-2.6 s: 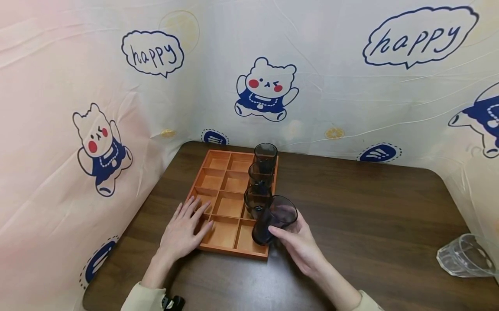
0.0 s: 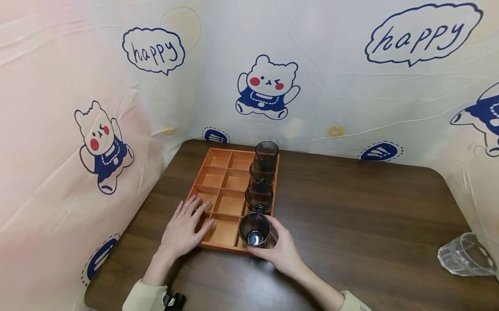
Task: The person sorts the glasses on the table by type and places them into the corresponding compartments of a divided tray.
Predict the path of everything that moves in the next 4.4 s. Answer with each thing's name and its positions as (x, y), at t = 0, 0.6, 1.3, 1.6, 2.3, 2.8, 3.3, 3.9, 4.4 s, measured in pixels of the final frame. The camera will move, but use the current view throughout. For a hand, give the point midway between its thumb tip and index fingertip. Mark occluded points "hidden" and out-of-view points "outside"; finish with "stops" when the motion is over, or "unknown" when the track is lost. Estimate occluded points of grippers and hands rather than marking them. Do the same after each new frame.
right hand: (245, 233) (244, 232) (246, 232) (253, 232) (288, 233) (303, 235) (322, 236) (353, 235) (372, 241)

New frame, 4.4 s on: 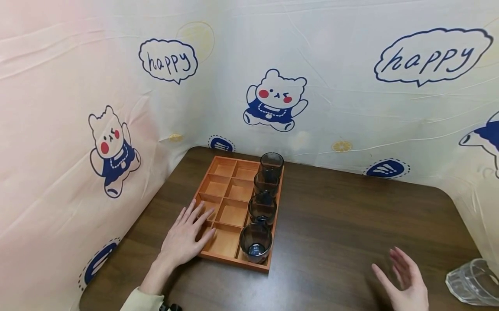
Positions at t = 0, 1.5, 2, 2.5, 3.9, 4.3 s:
clear faceted glass: (474, 282) (474, 282) (474, 282) (477, 283) (462, 262) (438, 236)
right hand: (378, 259) (420, 282) unknown

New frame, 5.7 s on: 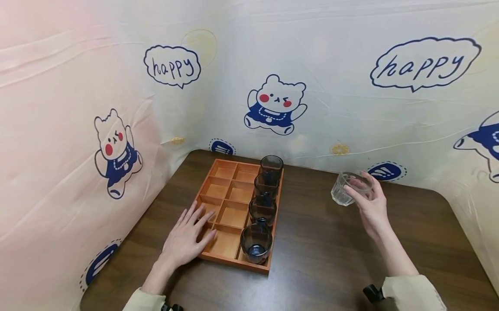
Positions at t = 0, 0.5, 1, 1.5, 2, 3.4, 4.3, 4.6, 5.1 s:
clear faceted glass: (350, 189) (334, 184) (321, 178) (307, 164) (295, 156) (258, 151) (248, 152) (247, 156) (245, 161)
right hand: (347, 181) (332, 173) (319, 165) (306, 156) (295, 149) (255, 143) (243, 148) (241, 152) (239, 158)

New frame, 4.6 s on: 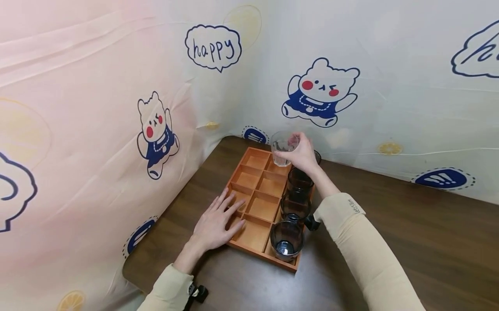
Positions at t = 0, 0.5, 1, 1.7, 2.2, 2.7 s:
clear faceted glass: (283, 149) (281, 154) (275, 157) (275, 159) (277, 159) (280, 160)
right hand: (277, 143) (274, 150) (268, 158) (268, 160) (272, 162) (277, 147)

